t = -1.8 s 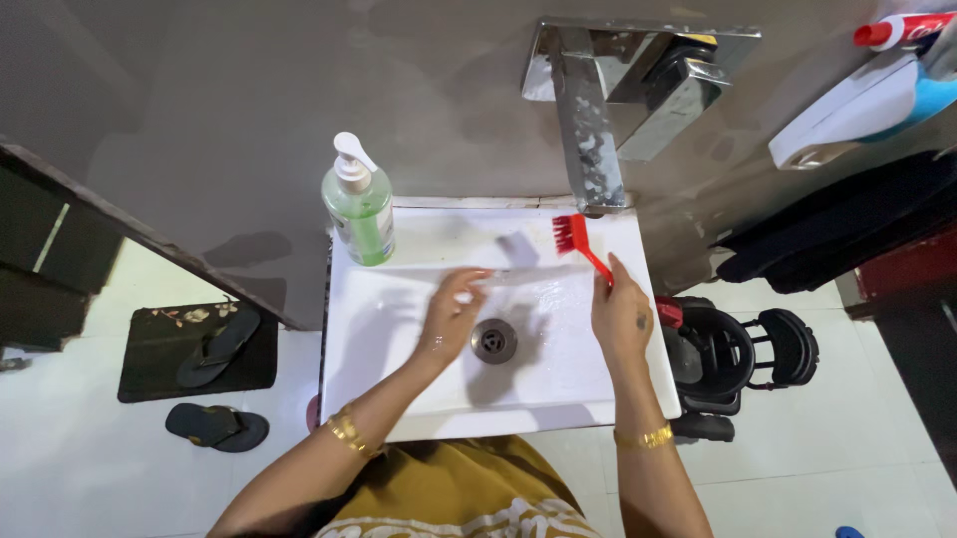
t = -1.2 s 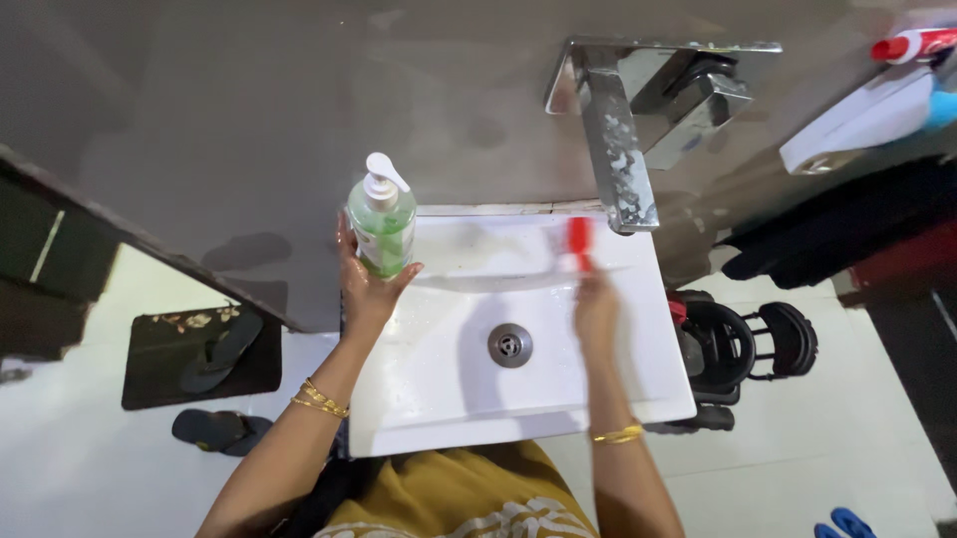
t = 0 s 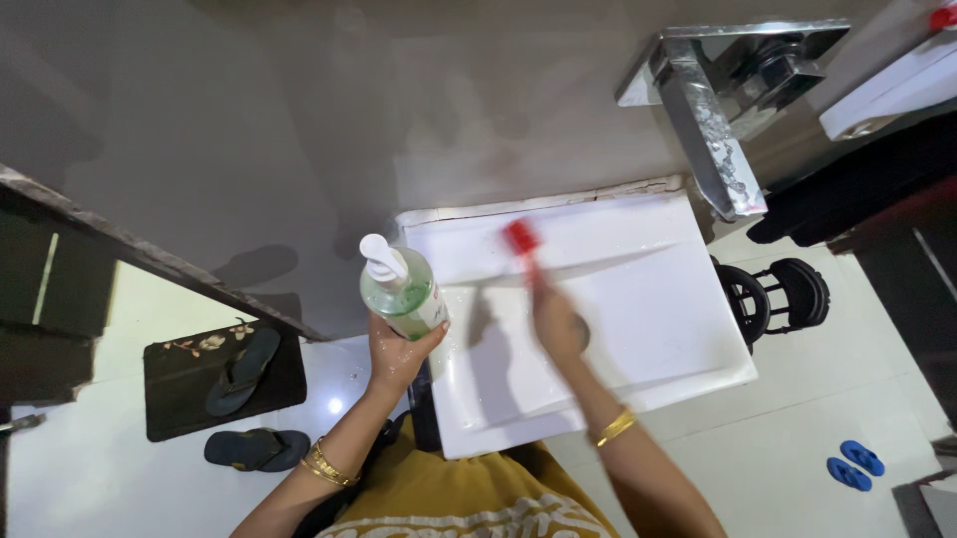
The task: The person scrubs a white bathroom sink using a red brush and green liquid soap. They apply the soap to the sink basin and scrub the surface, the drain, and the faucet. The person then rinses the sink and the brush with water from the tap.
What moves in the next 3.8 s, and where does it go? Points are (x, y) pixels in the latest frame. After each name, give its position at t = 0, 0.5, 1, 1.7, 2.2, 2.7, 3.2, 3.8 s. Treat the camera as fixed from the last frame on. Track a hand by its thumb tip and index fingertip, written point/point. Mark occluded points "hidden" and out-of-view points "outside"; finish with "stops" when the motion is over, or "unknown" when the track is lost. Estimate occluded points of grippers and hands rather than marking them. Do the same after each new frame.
red scrub brush: (528, 257) (486, 279) (549, 234) (535, 248) (480, 291) (478, 280) (472, 259) (601, 214)
green liquid soap pump bottle: (404, 293) (417, 304) (407, 307) (404, 303) (409, 303) (395, 310) (390, 304) (377, 307)
left hand: (445, 325)/(405, 285) (444, 337)/(407, 286) (440, 341)/(406, 292) (438, 339)/(410, 294) (441, 340)/(408, 292) (435, 341)/(414, 306) (431, 333)/(408, 303) (420, 334)/(395, 303)
right hand: (547, 286)/(549, 265) (511, 309)/(519, 284) (554, 261)/(554, 242) (538, 279)/(545, 267) (513, 316)/(514, 300) (512, 303)/(508, 282) (497, 274)/(484, 246) (612, 233)/(603, 215)

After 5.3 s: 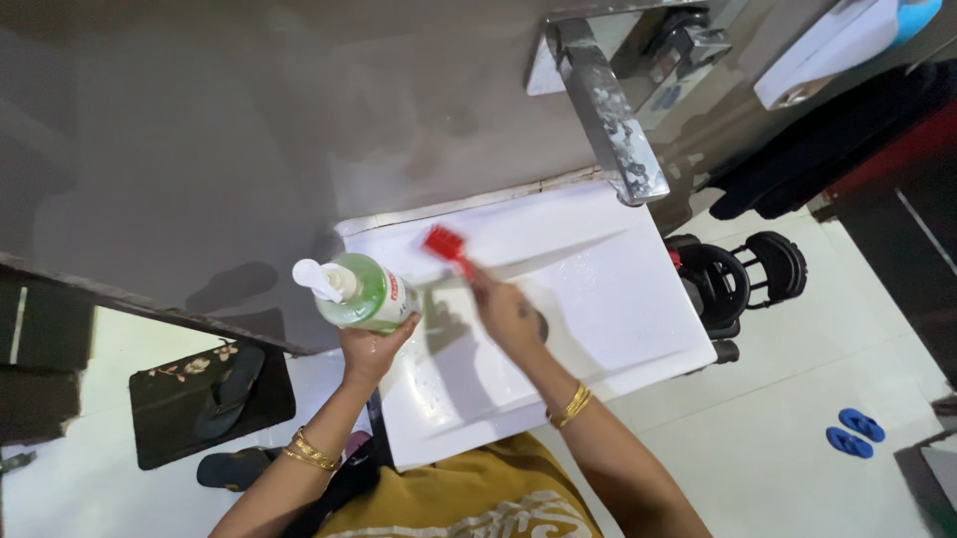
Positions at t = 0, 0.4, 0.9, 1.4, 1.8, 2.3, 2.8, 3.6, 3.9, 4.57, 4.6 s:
red scrub brush: (461, 260) (565, 245) (472, 267) (446, 239) (420, 304) (505, 300) (458, 307) (609, 266) (508, 298) (582, 288) (564, 296)
green liquid soap pump bottle: (366, 296) (373, 294) (337, 309) (312, 321) (308, 324) (339, 263) (384, 242) (371, 255) stops
left hand: (416, 319)/(393, 289) (420, 320)/(391, 290) (391, 327)/(360, 305) (373, 340)/(341, 316) (365, 344)/(319, 317) (392, 294)/(334, 254) (413, 282)/(352, 225) (399, 346)/(382, 313) (397, 347)/(381, 318) (395, 350)/(394, 335) (395, 349)/(393, 335)
right hand: (485, 268)/(479, 256) (570, 266)/(573, 250) (495, 297)/(483, 273) (470, 257)/(460, 238) (443, 315)/(449, 317) (536, 313)/(517, 295) (504, 318)/(484, 298) (631, 282)/(635, 278) (539, 303)/(540, 299) (583, 301)/(582, 301) (580, 305)/(578, 304)

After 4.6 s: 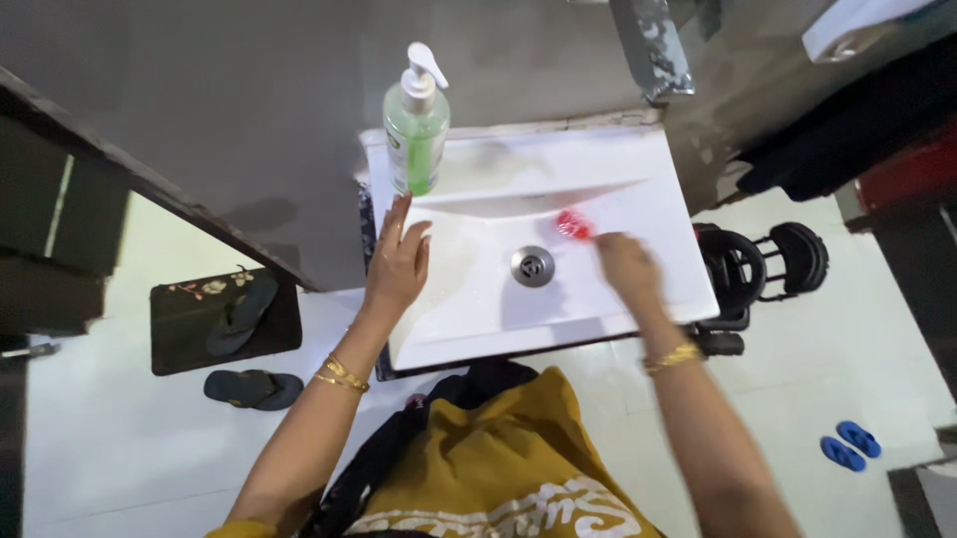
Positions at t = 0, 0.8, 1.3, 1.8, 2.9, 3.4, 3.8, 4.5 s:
red scrub brush: (586, 235) (506, 258) (506, 292) (605, 311) (638, 257) (613, 242) (664, 176) (651, 189)
left hand: (426, 239)/(426, 225) (396, 290)/(392, 286) (409, 300)/(392, 284) (415, 301)/(400, 286) (474, 312)/(463, 296) (464, 310)/(463, 307) (480, 315)/(476, 315) (473, 310)/(469, 310)
right hand: (601, 243)/(598, 246) (523, 267)/(519, 268) (534, 302)/(529, 299) (619, 306)/(619, 309) (655, 263)/(653, 267) (634, 242)/(615, 265) (658, 190)/(654, 201) (655, 205)/(662, 228)

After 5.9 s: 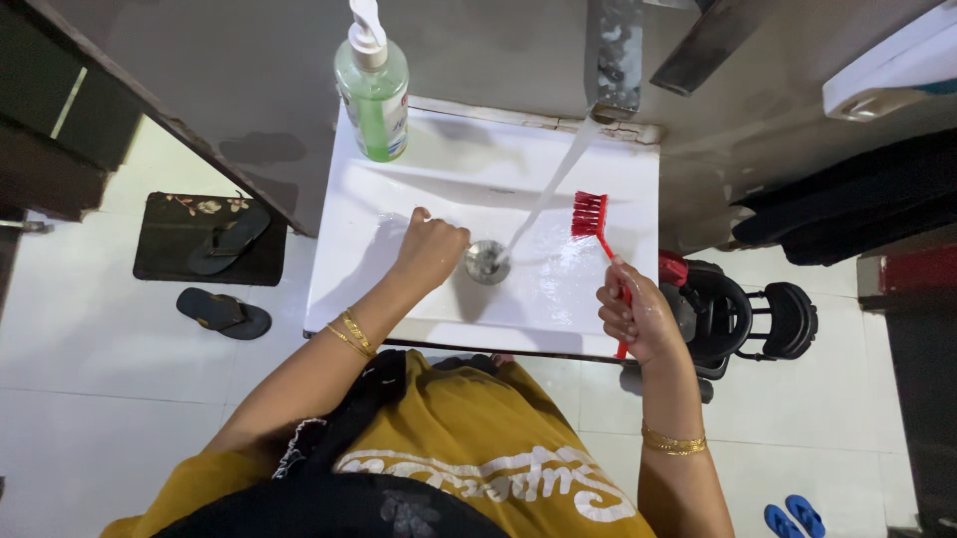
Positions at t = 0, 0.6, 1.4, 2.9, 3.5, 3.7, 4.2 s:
red scrub brush: (604, 245) (622, 229) (574, 155) (401, 210) (371, 236) (419, 294) (413, 300)
left hand: (456, 244)/(460, 252) (536, 244)/(524, 245) (399, 273)/(398, 264) (317, 282)/(297, 238) (317, 288)/(297, 241) stops
right hand: (618, 258)/(620, 294) (623, 269)/(617, 244) (603, 181)/(603, 156) (437, 239)/(425, 217) (417, 251)/(399, 232) (459, 286)/(443, 282) (452, 298)/(438, 293)

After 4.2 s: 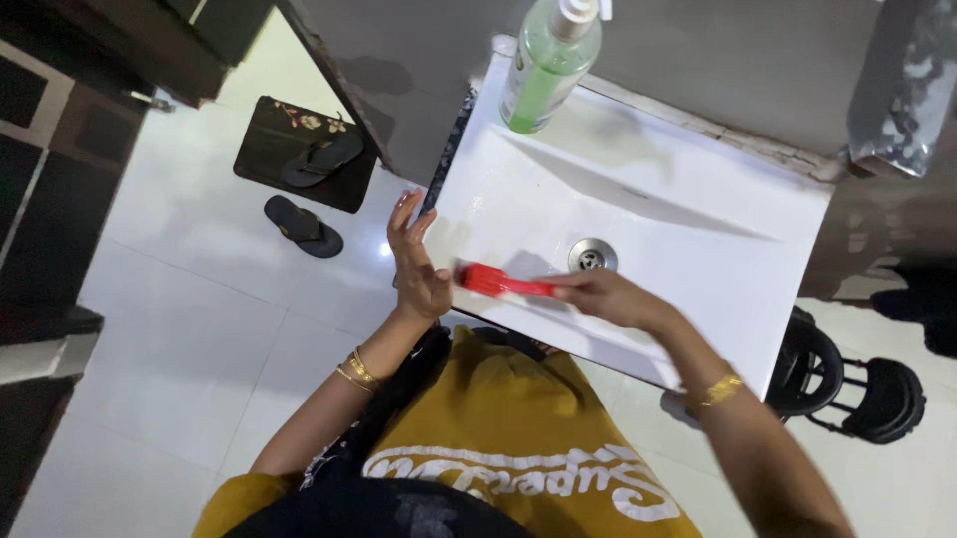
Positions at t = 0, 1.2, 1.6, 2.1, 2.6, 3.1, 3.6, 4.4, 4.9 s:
red scrub brush: (513, 285) (657, 326) (619, 317) (630, 321) (551, 297) (489, 234) (496, 159) (594, 233) (675, 270)
left hand: (442, 269)/(432, 209) (461, 250)/(456, 230) (468, 239)/(457, 246) (471, 245)/(461, 247) (462, 239)/(457, 228) (458, 237)/(444, 211) (460, 236)/(447, 212) (464, 242)/(452, 218) (472, 240)/(467, 235)
right hand: (556, 295)/(538, 284) (689, 332)/(682, 327) (663, 327)/(657, 321) (662, 330)/(657, 323) (589, 315)/(590, 312) (527, 259)/(532, 275) (513, 187)/(524, 225) (601, 265)/(597, 261) (672, 295)/(673, 292)

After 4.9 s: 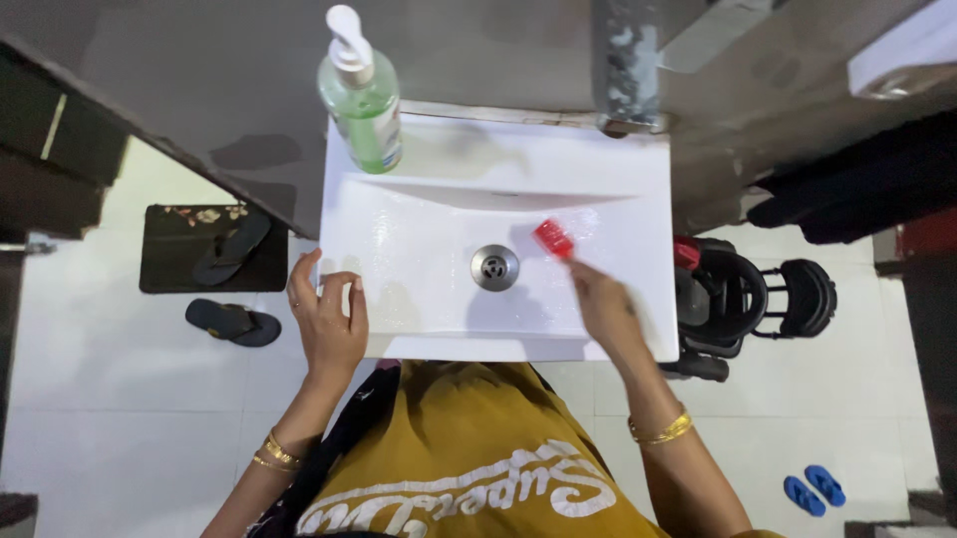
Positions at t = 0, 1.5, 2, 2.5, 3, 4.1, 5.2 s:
red scrub brush: (565, 253) (670, 326) (682, 310) (683, 235) (655, 173) outside (728, 90)
left hand: (358, 287)/(353, 283) (448, 296)/(442, 277) (447, 297)/(443, 278) (444, 296)/(441, 279) (442, 297)/(437, 282) (441, 292)/(436, 279) (440, 288)/(434, 278)
right hand: (568, 277)/(572, 272) (701, 348)/(686, 325) (713, 329)/(702, 314) (707, 257)/(702, 245) (651, 191)/(651, 177) (775, 36)/outside (815, 95)/(777, 65)

